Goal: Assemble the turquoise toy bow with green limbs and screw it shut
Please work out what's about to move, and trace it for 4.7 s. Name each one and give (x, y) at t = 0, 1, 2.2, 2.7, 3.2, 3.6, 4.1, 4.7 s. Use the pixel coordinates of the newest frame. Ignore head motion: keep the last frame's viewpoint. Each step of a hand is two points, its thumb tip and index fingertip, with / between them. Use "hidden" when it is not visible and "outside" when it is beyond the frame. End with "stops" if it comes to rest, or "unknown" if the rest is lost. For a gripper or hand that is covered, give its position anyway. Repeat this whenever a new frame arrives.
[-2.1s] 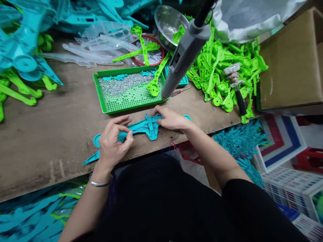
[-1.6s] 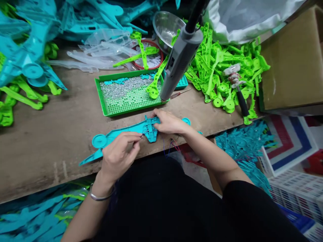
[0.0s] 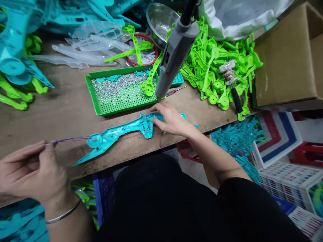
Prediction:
turquoise bow body half: (143, 124) (144, 124) (151, 123) (145, 124) (131, 132) stops
thin red and blue wires: (81, 138) (76, 146) (93, 122) (93, 122) (92, 123) (84, 130) (84, 132) (133, 119)
left hand: (59, 141)/(46, 144) (52, 153)/(35, 161) (66, 126)/(55, 126) (70, 130)/(62, 131) (77, 131)/(73, 132) (80, 131)/(81, 132) (79, 132)/(81, 133) (18, 106)/(12, 100)
right hand: (156, 120)/(152, 114) (160, 121)/(152, 121) (154, 125)/(155, 126) (151, 129)/(151, 128) (123, 136)/(116, 117) (84, 143)/(78, 123) (80, 141)/(82, 129) (111, 120)/(110, 118)

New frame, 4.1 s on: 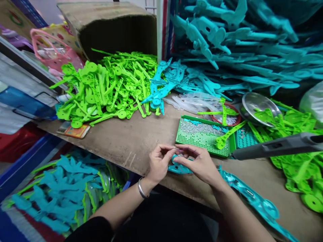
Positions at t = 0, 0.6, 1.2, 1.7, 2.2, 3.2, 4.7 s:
thin red and blue wires: (176, 150) (218, 165) (214, 168) (207, 163) (197, 163) (206, 170) (184, 159)
green bow limb with round hub: hidden hidden (134, 103) (140, 147) (145, 152) (174, 155) (172, 154)
left hand: (175, 149)/(173, 149) (148, 116)/(147, 113) (131, 108)/(133, 104) (118, 142)/(121, 140) (156, 155)/(159, 146) (176, 162)/(186, 166) (178, 162)/(177, 164)
right hand: (174, 155)/(173, 147) (200, 154)/(197, 152) (200, 158)/(197, 155) (196, 155)/(192, 153) (190, 157)/(186, 156) (200, 163)/(195, 161) (183, 162)/(183, 157)

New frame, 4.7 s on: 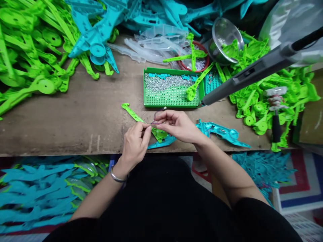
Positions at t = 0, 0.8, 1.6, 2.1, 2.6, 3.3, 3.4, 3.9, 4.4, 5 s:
thin red and blue wires: (155, 122) (154, 120) (155, 124) (152, 120) (151, 130) (135, 125) (135, 122) (144, 124) (143, 124) (141, 124)
green bow limb with round hub: (142, 122) (142, 122) (141, 124) (141, 123) (141, 124) (135, 121) (135, 121) (139, 123) stops
left hand: (151, 127)/(151, 129) (138, 130)/(134, 121) (145, 124)/(139, 120) (150, 127)/(141, 123) (151, 131)/(142, 123) (149, 132)/(140, 122) (148, 132)/(139, 121) (146, 127)/(137, 118) (147, 124)/(137, 120) (145, 125)/(136, 119)
right hand: (155, 126)/(155, 121) (149, 124)/(152, 127) (148, 126)/(149, 127) (152, 127)/(149, 123) (152, 133)/(146, 128) (138, 128)/(125, 121) (139, 124)/(127, 120) (145, 118)/(141, 120) (146, 120)/(143, 121) (141, 120)/(137, 122)

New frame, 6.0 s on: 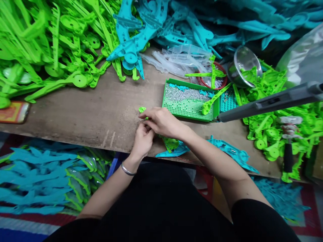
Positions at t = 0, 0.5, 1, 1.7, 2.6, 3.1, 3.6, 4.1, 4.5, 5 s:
thin red and blue wires: (154, 126) (153, 125) (152, 126) (151, 124) (150, 124) (150, 124) (149, 124) (155, 129) (160, 134) (161, 135)
green bow limb with round hub: (159, 134) (153, 126) (152, 126) (151, 125) (151, 125) (150, 125) (150, 124) (150, 126) (155, 130) (155, 129)
left hand: (159, 127)/(152, 124) (159, 127)/(152, 122) (157, 128)/(152, 120) (156, 127)/(151, 123) (156, 127)/(152, 123) (156, 127)/(151, 123) (155, 128)/(151, 123) (156, 127)/(150, 124) (158, 127)/(151, 123) (165, 134)/(151, 123)
right hand: (147, 120)/(138, 118) (155, 118)/(150, 121) (152, 121)/(146, 124) (152, 120)/(149, 121) (152, 119)/(146, 119) (151, 118)/(148, 118) (152, 122)/(148, 122) (152, 126)/(146, 126) (169, 143)/(168, 139) (166, 148)/(162, 141)

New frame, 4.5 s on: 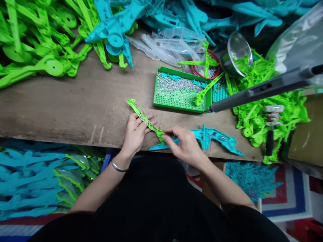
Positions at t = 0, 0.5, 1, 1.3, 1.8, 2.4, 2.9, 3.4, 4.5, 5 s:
thin red and blue wires: (152, 127) (152, 128) (151, 127) (152, 127) (155, 129) (157, 129) (159, 130) (159, 130) (166, 131) (170, 131)
left hand: (150, 119)/(142, 115) (158, 126)/(143, 115) (155, 122)/(142, 114) (155, 122)/(142, 114) (158, 127)/(133, 106) (159, 128)/(142, 105) (158, 129)/(148, 110) (158, 129)/(148, 108) (173, 146)/(175, 132) (174, 144)/(176, 132)
right hand: (163, 136)/(161, 131) (159, 141)/(155, 134) (159, 136)/(155, 128) (156, 133)/(153, 130) (163, 135)/(160, 136) (166, 132)/(164, 134) (167, 142)/(163, 136) (172, 135)/(170, 137) (177, 134)/(175, 136) (185, 132)/(179, 132)

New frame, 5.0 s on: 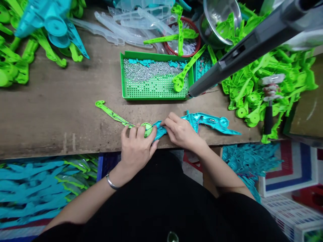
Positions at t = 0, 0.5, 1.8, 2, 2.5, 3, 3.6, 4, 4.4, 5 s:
thin red and blue wires: (153, 126) (154, 126) (155, 125) (154, 124) (155, 125) (148, 126) (134, 127) stops
clear curved plastic cover: hidden hidden hidden hidden (121, 29) (134, 129) (114, 149) (113, 131) (119, 128) (119, 127)
left hand: (155, 140)/(157, 126) (155, 141)/(159, 127) (151, 138)/(156, 125) (118, 84)/(123, 74) (118, 26)/(119, 29) (132, 136)/(134, 129) (107, 144)/(103, 130) (113, 125)/(101, 109) (118, 123)/(99, 105) (120, 123)/(93, 105)
right hand: (166, 125)/(161, 126) (169, 124)/(164, 127) (179, 122)/(176, 126) (179, 122)/(175, 125) (180, 122)/(177, 123) (155, 136)/(148, 116) (129, 167)/(126, 155) (150, 126)/(146, 121) (145, 125)/(139, 122) (138, 132)/(134, 125)

